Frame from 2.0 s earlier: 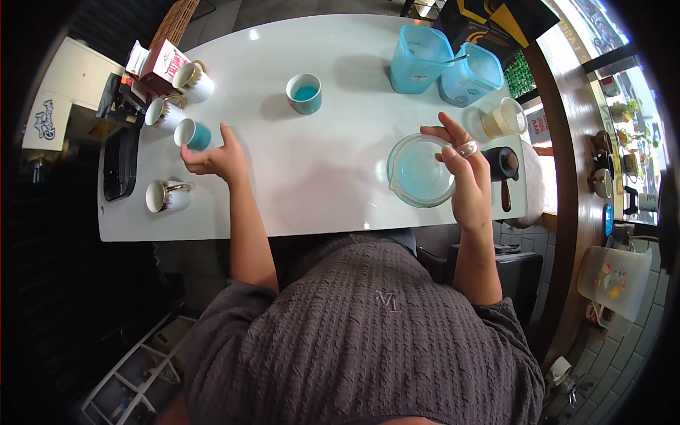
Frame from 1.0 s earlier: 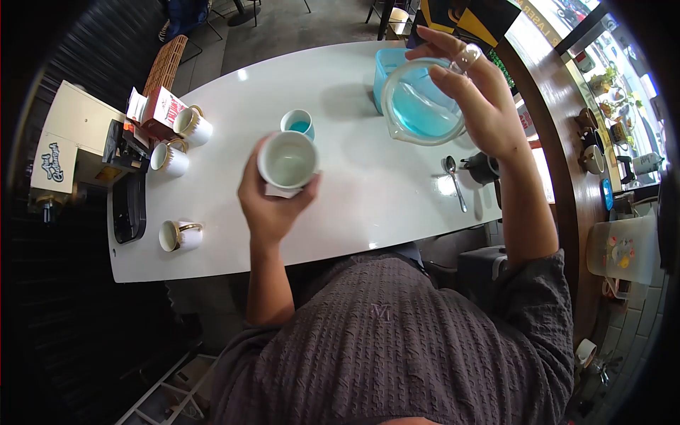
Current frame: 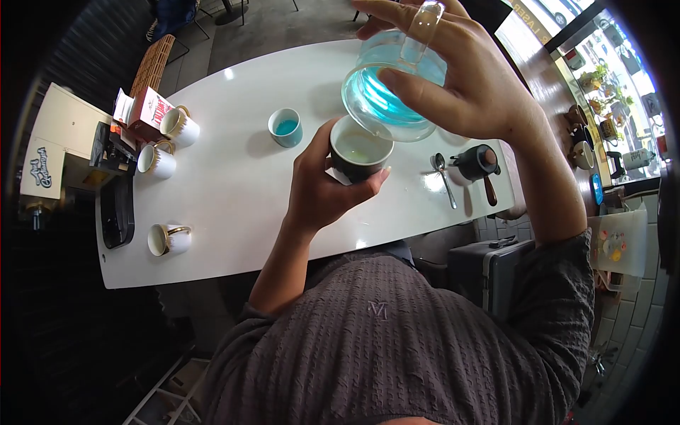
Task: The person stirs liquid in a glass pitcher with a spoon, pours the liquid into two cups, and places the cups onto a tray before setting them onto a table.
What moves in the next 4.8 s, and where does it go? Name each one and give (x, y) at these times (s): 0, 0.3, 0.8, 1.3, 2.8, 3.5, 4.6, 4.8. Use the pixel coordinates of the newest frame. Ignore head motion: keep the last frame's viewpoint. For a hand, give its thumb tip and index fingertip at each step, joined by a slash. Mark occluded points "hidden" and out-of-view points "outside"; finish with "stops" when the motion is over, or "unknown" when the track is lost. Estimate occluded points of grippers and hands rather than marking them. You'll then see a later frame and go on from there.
clear glass pitcher: (394, 87) (392, 100) (394, 109) (404, 113) (411, 114) (413, 120) (425, 126) (425, 130)
teal paper cup: (360, 149) (362, 154) (363, 161) (370, 161) (379, 165) (381, 166) (391, 174) (390, 175)
left hand: (384, 175)/(359, 125) (385, 179)/(349, 127) (385, 183)/(351, 135) (390, 183)/(358, 136) (395, 194)/(366, 137) (398, 192)/(366, 139) (402, 201)/(377, 144) (402, 202)/(375, 144)
right hand: (399, 87)/(368, 2) (397, 112)/(359, 7) (398, 121)/(360, 12) (407, 119)/(372, 19) (409, 116)/(384, 22) (415, 123)/(389, 20) (424, 125)/(395, 21) (426, 130)/(397, 19)

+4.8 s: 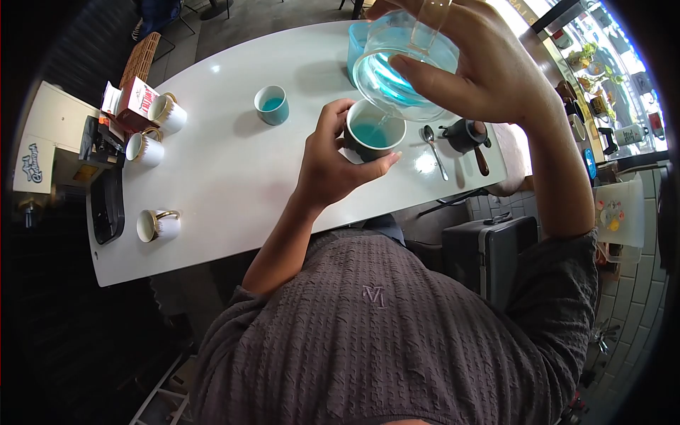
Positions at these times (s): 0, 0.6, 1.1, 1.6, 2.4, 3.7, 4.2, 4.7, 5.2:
clear glass pitcher: (405, 66) (411, 67) (416, 70) (422, 71) (392, 65) (377, 49) (393, 43) stops
teal paper cup: (375, 129) (378, 127) (380, 127) (384, 128) (367, 125) (363, 114) (374, 110) stops
left hand: (390, 161)/(360, 104) (397, 158)/(364, 102) (401, 157)/(366, 103) (403, 160)/(369, 103) (388, 155)/(351, 102) (385, 143)/(345, 92) (394, 139)/(355, 88) stops
right hand: (405, 66)/outside (411, 71)/outside (413, 72)/outside (416, 77)/outside (391, 72)/outside (378, 57)/outside (394, 51)/outside (397, 53)/outside (400, 57)/outside

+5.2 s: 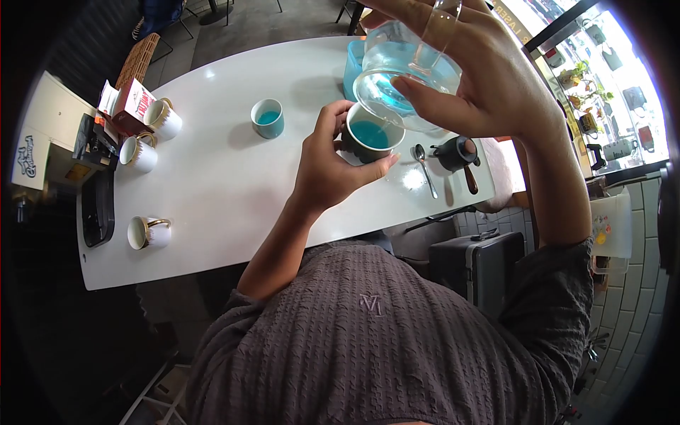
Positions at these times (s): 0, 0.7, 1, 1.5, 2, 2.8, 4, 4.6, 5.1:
clear glass pitcher: (406, 74) (402, 79) (394, 79) (341, 58) (280, 74) (254, 87) (248, 78) (334, 113) (366, 161)
teal paper cup: (374, 131) (372, 134) (365, 135) (286, 147) (224, 178) (214, 193) (225, 180) (231, 155) (231, 140)
left hand: (393, 161)/(358, 108) (390, 164)/(355, 112) (379, 166)/(346, 113) (313, 167)/(267, 132) (248, 185)/(203, 170) (236, 198)/(191, 188) (245, 185)/(204, 175) (251, 159)/(222, 147) (251, 140)/(224, 132)
right hand: (405, 86)/outside (401, 90)/outside (392, 89)/outside (334, 21)/(336, 12) (270, 68)/(268, 38) (251, 93)/(226, 70) (255, 95)/(222, 72) (341, 91)/(351, 76) (384, 141)/(384, 134)

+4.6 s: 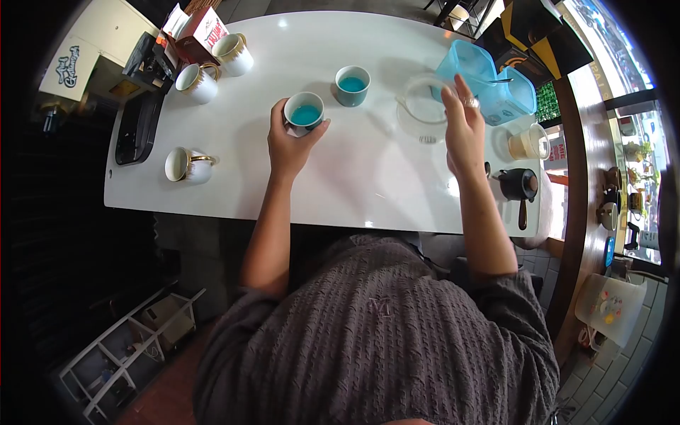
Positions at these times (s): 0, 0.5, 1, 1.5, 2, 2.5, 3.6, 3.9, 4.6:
clear glass pitcher: (427, 106) (438, 162) (434, 159) (436, 148) stops
teal paper cup: (304, 112) (306, 96) (307, 86) stops
left hand: (327, 123)/(297, 101) (329, 103)/(301, 86) (332, 96)/(296, 76) (318, 120)/(297, 110) (350, 145)/(345, 142) (405, 147)/(401, 147) (282, 355)/(283, 356) (251, 420)/(253, 419) outside
right hand: (446, 90)/(455, 76) (464, 150)/(462, 142) (460, 147)/(456, 141) (466, 141)/(460, 130) (452, 162)/(460, 154) (450, 199)/(460, 191) (399, 279)/(397, 276) (266, 354)/(268, 351) (255, 395)/(256, 383)

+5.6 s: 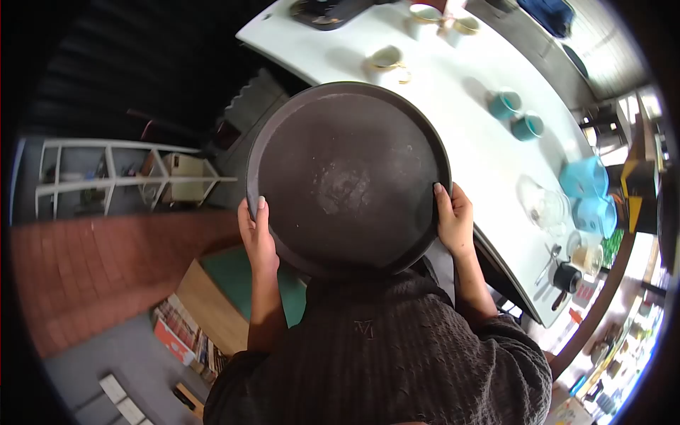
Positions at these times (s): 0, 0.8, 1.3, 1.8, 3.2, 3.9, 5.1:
teal paper cup: (505, 105) (505, 105) (505, 105) (505, 105) (505, 105) (505, 102) (445, 76)
round dark tray: (348, 181) (439, 173) (434, 165) (427, 160) (420, 132) (423, 122) (423, 122)
white mug with gold handle: (387, 66) (387, 66) (387, 66) (381, 64) (372, 35) stops
left hand: (256, 203)/(257, 195) (392, 145)/(383, 142) (378, 132)/(367, 125) (387, 87)/(362, 61) (367, 70)/(359, 67) (350, 120)/(347, 124) (357, 121)/(357, 128)
right hand: (435, 188)/(429, 185) (500, 204)/(503, 197) (496, 200)/(500, 200) (489, 200)/(493, 201) (482, 171)/(489, 177) (489, 93)/(520, 108) (508, 106)/(546, 108)

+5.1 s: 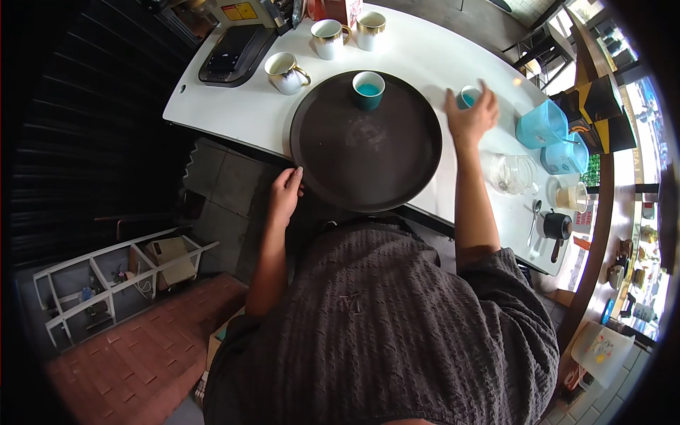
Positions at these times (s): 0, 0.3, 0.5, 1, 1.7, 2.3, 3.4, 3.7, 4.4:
teal paper cup: (368, 90) (368, 90) (368, 90) (368, 90) (368, 90) (373, 94) (150, 212) (120, 235) (84, 154)
teal paper cup: (469, 99) (471, 101) (468, 100) (379, 144) (372, 151) (376, 162) (215, 274) (174, 278) (111, 187)
round dark tray: (365, 141) (365, 141) (365, 141) (365, 141) (365, 141) (372, 146) (194, 254) (160, 261) (108, 171)
left hand: (301, 169)/(304, 174) (301, 169)/(304, 177) (301, 168)/(305, 177) (301, 168)/(304, 175) (299, 158)/(290, 153) (307, 152)/(295, 154) (160, 293)/(151, 284) (140, 299)/(136, 294) (91, 207)/(90, 207)
right hand: (441, 93)/(480, 80) (450, 100)/(484, 98) (450, 99)/(480, 97) (363, 158)/(387, 127) (423, 131)/(441, 118) (444, 135)/(446, 128) (247, 196)/(252, 182) (182, 205)/(185, 193) (123, 123)/(126, 119)

